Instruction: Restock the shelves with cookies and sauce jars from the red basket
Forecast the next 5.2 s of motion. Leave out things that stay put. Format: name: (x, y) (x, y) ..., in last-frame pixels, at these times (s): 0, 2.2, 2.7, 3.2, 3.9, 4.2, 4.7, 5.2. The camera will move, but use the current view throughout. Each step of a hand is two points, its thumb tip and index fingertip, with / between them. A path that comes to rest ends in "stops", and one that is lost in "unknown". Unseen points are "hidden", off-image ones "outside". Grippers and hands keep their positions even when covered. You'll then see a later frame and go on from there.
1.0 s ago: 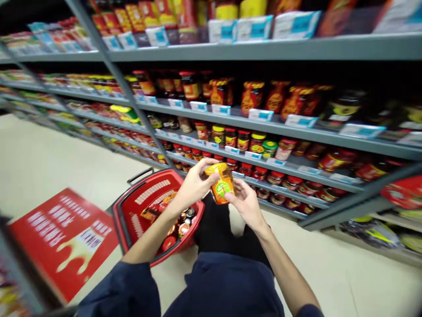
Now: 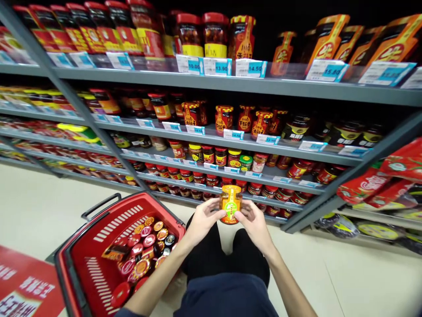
orange sauce jar with yellow lid and green label: (230, 204) (206, 227) (201, 176) (263, 138) hidden hidden hidden (267, 38)
right hand: (235, 211)/(236, 203) (206, 228)/(206, 217) (201, 179)/(210, 170) (284, 105)/(269, 132) unknown

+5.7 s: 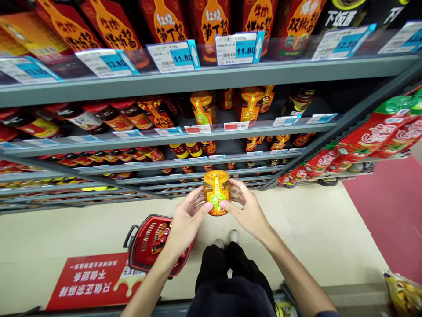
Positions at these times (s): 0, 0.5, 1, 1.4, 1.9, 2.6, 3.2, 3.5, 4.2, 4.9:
orange sauce jar with yellow lid and green label: (217, 192) (216, 189) (207, 169) (223, 118) (228, 108) (228, 109) (224, 107) stops
left hand: (213, 202)/(208, 186) (207, 196)/(207, 182) (197, 180)/(196, 161) (216, 132)/(213, 111) (223, 118)/(218, 100) (223, 116)/(219, 107) (206, 110)/(199, 97) (207, 111)/(197, 96) (208, 121)/(188, 94) (223, 142)/(226, 140)
right hand: (219, 204)/(223, 180) (213, 196)/(218, 179) (201, 179)/(206, 159) (212, 134)/(216, 95) (226, 118)/(225, 84) (226, 121)/(231, 93) (223, 112)/(231, 96) (219, 117)/(229, 97) (215, 118)/(225, 92) (246, 120)/(263, 93)

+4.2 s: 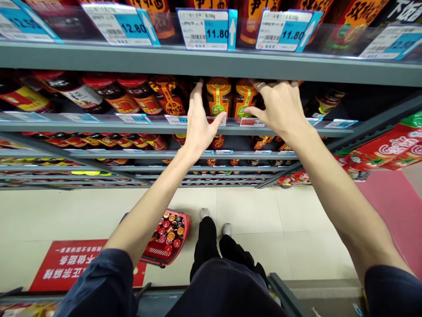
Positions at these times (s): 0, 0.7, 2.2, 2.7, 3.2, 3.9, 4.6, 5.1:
left hand: (229, 113)/(210, 80) (242, 139)/(244, 137) (203, 121)/(202, 114) (201, 118)/(201, 119) (203, 118)/(203, 117) (201, 118)/(200, 120) stops
right hand: (237, 111)/(249, 83) (270, 117)/(292, 90) (255, 125)/(257, 121) (259, 130)/(260, 125) (236, 127)/(236, 122) (226, 119)/(225, 118) stops

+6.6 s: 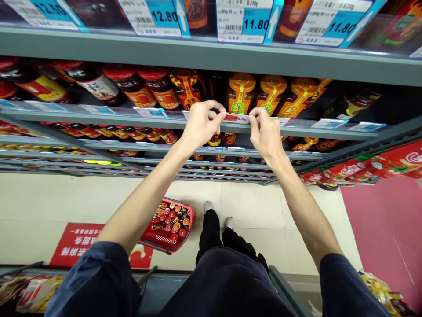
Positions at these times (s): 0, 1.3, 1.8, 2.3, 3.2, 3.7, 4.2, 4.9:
left hand: (229, 111)/(226, 116) (232, 115)/(232, 117) (233, 115)/(232, 117) (231, 115)/(230, 117) (211, 194)/(212, 195) unknown
right hand: (250, 115)/(246, 117) (255, 115)/(253, 113) (257, 115)/(252, 118) (257, 114)/(253, 125) (256, 199)/(255, 190) (236, 253)/(235, 253) (212, 253)/(216, 243) (206, 252)/(211, 234)

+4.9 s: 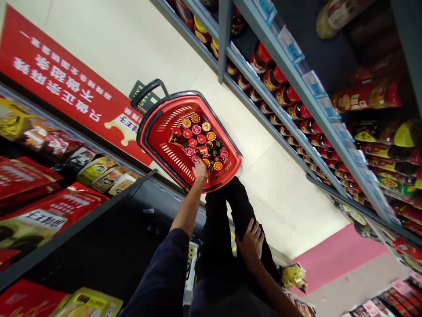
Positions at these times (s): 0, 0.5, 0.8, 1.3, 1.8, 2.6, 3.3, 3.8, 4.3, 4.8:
red sauce jar with red-and-yellow checkered lid: (205, 164) (192, 164) (155, 184) hidden hidden hidden hidden hidden hidden hidden
left hand: (210, 170)/(201, 159) (199, 166)/(192, 161) (168, 189)/(158, 179) unknown
right hand: (240, 235)/(255, 220) (237, 234)/(251, 219) (239, 240)/(248, 226) outside unknown

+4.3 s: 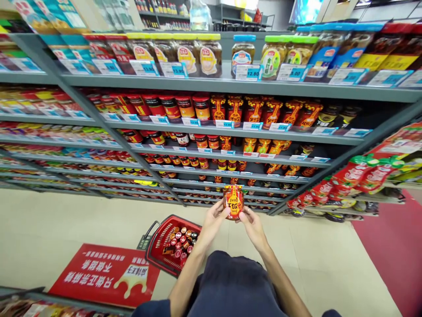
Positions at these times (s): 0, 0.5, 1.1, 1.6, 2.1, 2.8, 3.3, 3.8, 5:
red sauce jar with red-and-yellow checkered lid: (233, 203) (238, 205) (210, 203) (180, 209) (155, 222) (165, 227) (166, 224) (159, 220) (172, 226)
left hand: (231, 207)/(231, 196) (239, 212)/(234, 201) (203, 209)/(207, 201) (171, 215)/(183, 207) (143, 229)/(157, 215) (156, 234)/(169, 221) (155, 229)/(169, 218) (147, 225)/(163, 215) (164, 231)/(175, 218)
right hand: (239, 211)/(235, 207) (247, 215)/(239, 210) (211, 214)/(213, 206) (178, 222)/(184, 216) (148, 234)/(161, 228) (157, 241)/(169, 234) (160, 236)/(170, 231) (152, 231)/(164, 229) (172, 235)/(176, 230)

